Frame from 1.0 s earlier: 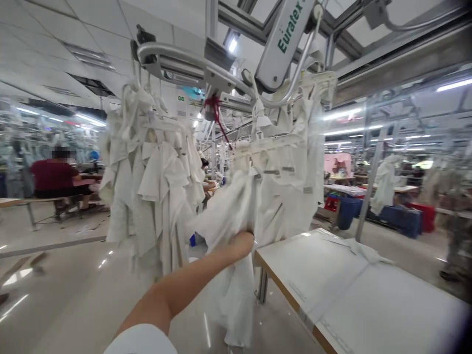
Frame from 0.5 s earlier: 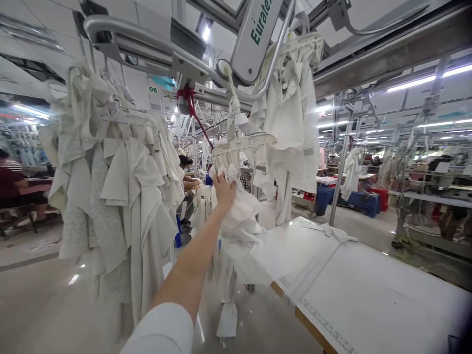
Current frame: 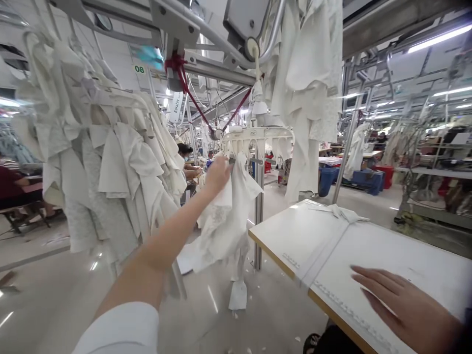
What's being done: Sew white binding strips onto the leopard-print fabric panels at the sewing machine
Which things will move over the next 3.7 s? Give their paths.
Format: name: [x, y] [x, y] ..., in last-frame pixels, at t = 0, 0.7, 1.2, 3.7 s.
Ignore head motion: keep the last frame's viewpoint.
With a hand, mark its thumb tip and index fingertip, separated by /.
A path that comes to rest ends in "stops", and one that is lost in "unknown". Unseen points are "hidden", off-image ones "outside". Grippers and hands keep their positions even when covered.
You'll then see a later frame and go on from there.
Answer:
leopard-print fabric panel: [227, 214] [240, 201] [238, 192] [295, 296]
leopard-print fabric panel: hidden hidden [222, 233] outside
left hand: [232, 167]/[228, 160] [236, 168]/[233, 175] [225, 158]/[228, 163] [286, 264]/[285, 271]
right hand: [362, 293]/[343, 276] [243, 186]/[244, 185] [246, 160]/[246, 166] outside

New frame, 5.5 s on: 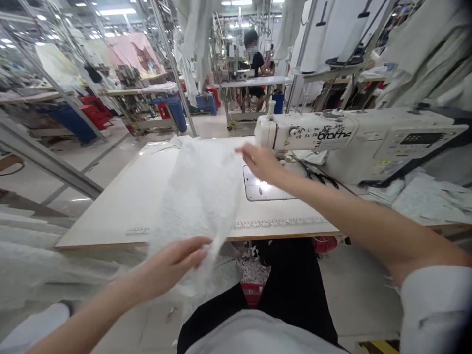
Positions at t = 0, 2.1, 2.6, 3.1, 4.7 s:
leopard-print fabric panel: [201, 202] [223, 200] stops

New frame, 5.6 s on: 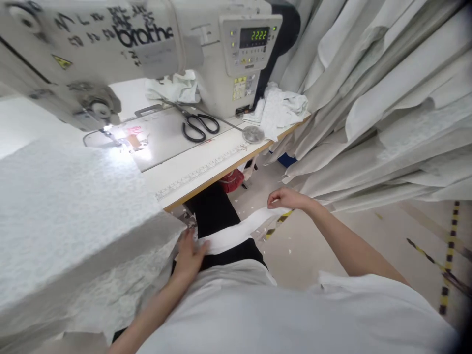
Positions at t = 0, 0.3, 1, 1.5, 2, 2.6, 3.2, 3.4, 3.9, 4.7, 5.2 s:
leopard-print fabric panel: [66, 211] [66, 211] [66, 211] [89, 248] [94, 237] [92, 239] [87, 237] [87, 232] [73, 224] [51, 213] [52, 212]
white binding strip: [236, 234] [191, 199] [132, 215] [147, 215] [145, 210] [147, 207] [146, 204] [144, 200] [144, 201] [139, 198] [141, 198]
right hand: [267, 210]/[270, 211] [174, 224]/[164, 210] [152, 243]/[152, 243] [167, 253]/[173, 260] [168, 251]/[173, 260] [169, 250]/[177, 257] [163, 240]/[171, 249] [163, 237]/[170, 246] [165, 237]/[164, 244] stops

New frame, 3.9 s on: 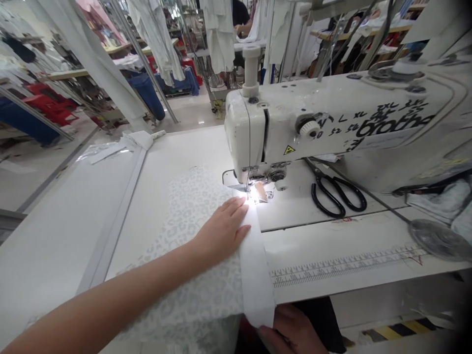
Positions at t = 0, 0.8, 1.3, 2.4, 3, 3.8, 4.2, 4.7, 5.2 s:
leopard-print fabric panel: [195, 251] [192, 241] [193, 240] [183, 231] [188, 242] [189, 249] [185, 254] [192, 253] [193, 250]
white binding strip: [255, 261] [258, 262] [260, 263] [253, 252] [253, 236] [247, 259] [254, 281] [260, 283] [260, 280]
left hand: [248, 223]/[252, 207] [250, 245]/[252, 222] [246, 246]/[248, 223] [250, 249]/[252, 222] [245, 222]/[248, 200] [228, 328]/[247, 308] outside/[266, 347] outside outside
right hand: [265, 325]/[257, 329] [275, 340]/[268, 347] [279, 345]/outside [279, 308]/[265, 320] [275, 247]/[261, 243] [267, 349]/[261, 304] outside outside outside

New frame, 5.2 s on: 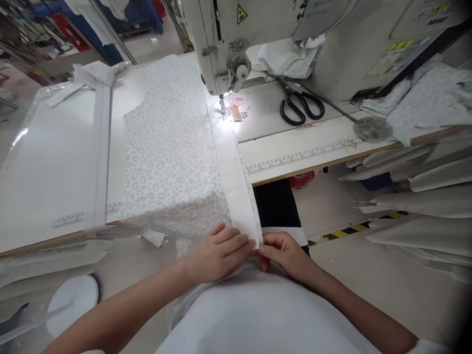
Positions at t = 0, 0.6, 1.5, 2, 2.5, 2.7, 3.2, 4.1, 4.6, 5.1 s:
leopard-print fabric panel: [173, 157] [169, 160] [163, 131] [160, 117] [156, 98] [157, 95] [154, 89] [149, 159] [158, 162] [157, 163]
white binding strip: [232, 172] [231, 163] [219, 130] [217, 121] [201, 89] [199, 85] [198, 80] [135, 117] [138, 122] [136, 119]
left hand: [244, 252]/[255, 245] [248, 246]/[256, 241] [222, 166]/[231, 153] [218, 159]/[228, 150] [214, 144]/[222, 132] [213, 136]/[221, 123] [212, 132]/[219, 121] [210, 139]/[212, 136] [222, 142]/[226, 128] [219, 136]/[224, 122]
right hand: [254, 246]/[257, 258] [262, 244]/[252, 246] [242, 180]/[235, 190] [233, 148]/[230, 158] [229, 130]/[226, 135] [227, 127]/[223, 126] [230, 126]/[223, 122] [231, 138]/[227, 126] [234, 137]/[227, 128] [230, 137]/[227, 122]

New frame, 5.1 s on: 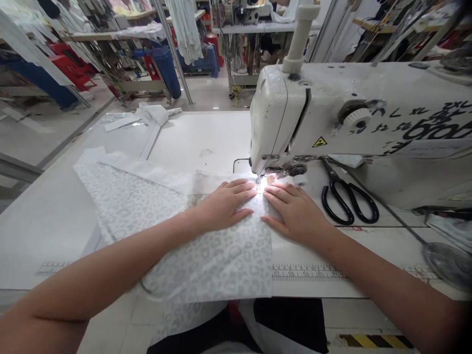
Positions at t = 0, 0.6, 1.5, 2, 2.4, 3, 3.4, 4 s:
leopard-print fabric panel: [177, 228] [177, 222] [144, 238] [115, 298] [118, 299] [118, 306] [119, 304] [129, 271]
white binding strip: [173, 177] [169, 172] [144, 195] [150, 252] [161, 269] [163, 271] [163, 272] [155, 241]
black scissors: [345, 195] [341, 193] [377, 349] outside outside outside outside [310, 338]
left hand: [251, 212]/[259, 194] [251, 203]/[258, 189] [249, 218]/[237, 218] [264, 326]/[258, 324] [268, 345]/[266, 343] [247, 311]/[237, 309] [251, 317]/[241, 314] [241, 255]/[242, 244]
right hand: [263, 216]/[263, 195] [335, 200]/[340, 192] [348, 339]/[358, 328] outside/[288, 348] outside outside outside [294, 344]/[314, 340]

